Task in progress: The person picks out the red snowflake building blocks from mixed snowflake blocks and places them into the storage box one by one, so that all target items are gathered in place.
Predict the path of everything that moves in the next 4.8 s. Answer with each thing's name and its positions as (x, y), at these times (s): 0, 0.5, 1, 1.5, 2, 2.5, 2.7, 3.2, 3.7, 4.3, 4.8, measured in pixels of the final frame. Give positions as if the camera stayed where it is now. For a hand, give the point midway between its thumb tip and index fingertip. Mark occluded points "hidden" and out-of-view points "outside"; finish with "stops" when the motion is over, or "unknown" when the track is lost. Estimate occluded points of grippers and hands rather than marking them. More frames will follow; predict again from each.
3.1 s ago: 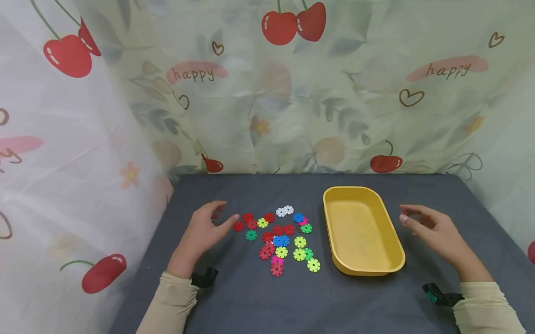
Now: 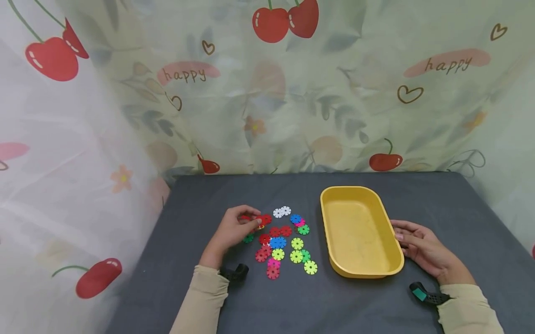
red snowflake block: (264, 221) (303, 218) (331, 225) (373, 250) stops
left hand: (262, 216) (302, 213) (330, 218) (324, 218) (288, 209) (255, 205) (248, 205) (246, 213) (247, 216) (249, 217) (251, 215)

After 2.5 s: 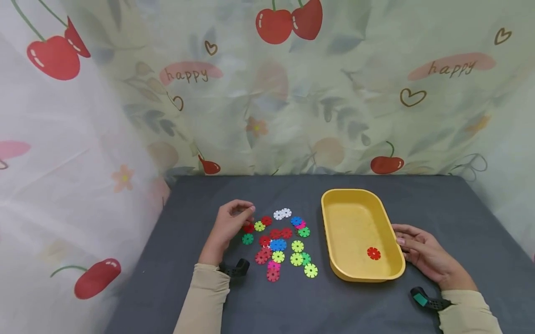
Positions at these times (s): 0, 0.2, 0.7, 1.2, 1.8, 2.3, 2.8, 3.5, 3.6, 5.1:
red snowflake block: (245, 221) (245, 221) (248, 222) (244, 220) (246, 221) (248, 219) (268, 214) (328, 228) (334, 229) (366, 237)
left hand: (256, 206) (249, 207) (246, 214) (247, 217) (249, 218) (251, 216) (269, 212) (324, 225) (330, 227) (261, 207)

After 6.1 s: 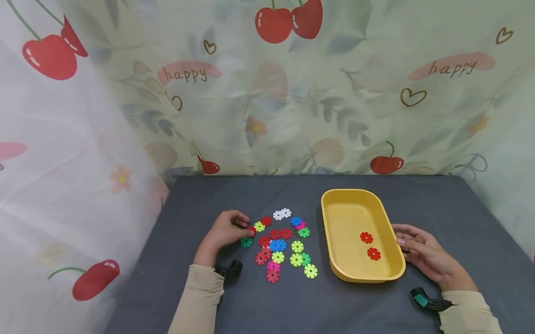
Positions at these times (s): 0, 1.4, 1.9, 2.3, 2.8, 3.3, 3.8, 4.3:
red snowflake block: (251, 231) (249, 224) (269, 220) (302, 221) (331, 229) (354, 243) stops
left hand: (252, 225) (254, 223) (274, 220) (306, 221) (332, 231) (335, 233) (306, 216) (274, 205)

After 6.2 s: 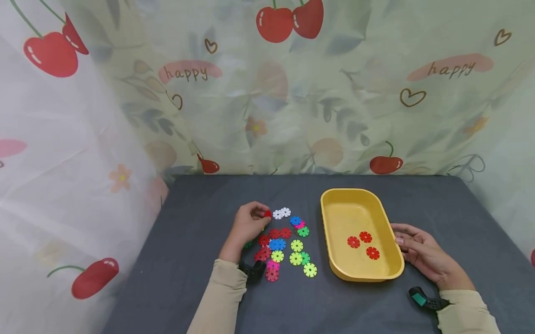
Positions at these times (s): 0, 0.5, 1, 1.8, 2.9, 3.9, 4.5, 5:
red snowflake block: (267, 213) (290, 214) (315, 228) (354, 254) stops
red snowflake block: (264, 240) (264, 240) (264, 240) (264, 240) (264, 240) (266, 237) (269, 230) (301, 225)
left hand: (270, 213) (291, 213) (315, 225) (328, 236) (269, 222) (268, 234) (272, 224) (299, 220)

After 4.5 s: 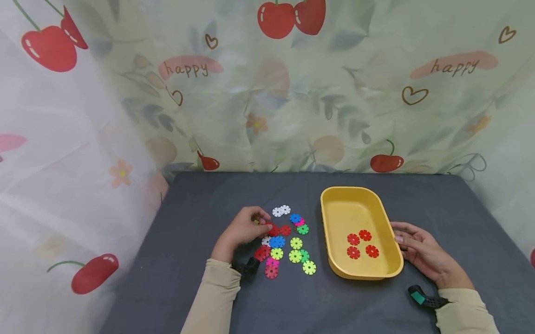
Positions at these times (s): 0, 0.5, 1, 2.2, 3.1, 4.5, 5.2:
red snowflake block: (269, 227) (301, 223) (325, 238) (346, 254) stops
red snowflake block: (275, 231) (275, 231) (275, 231) hidden (275, 230) (286, 223) (319, 237)
left hand: (272, 221) (299, 217) (322, 231) (289, 212) (277, 224) (290, 222) (319, 233)

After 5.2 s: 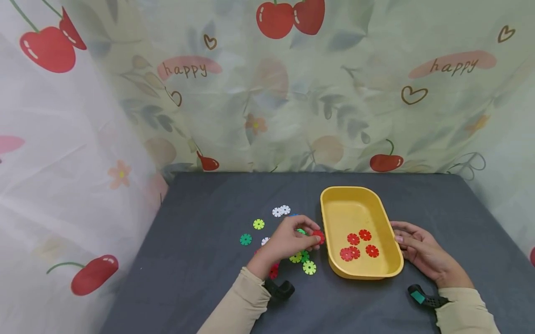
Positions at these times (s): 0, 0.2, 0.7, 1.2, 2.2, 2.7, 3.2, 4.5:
red snowflake block: (318, 238) (322, 238) (327, 239) (346, 262) stops
left hand: (319, 233) (322, 234) (327, 236) (324, 232) (287, 217) (286, 221) (287, 226) (292, 228)

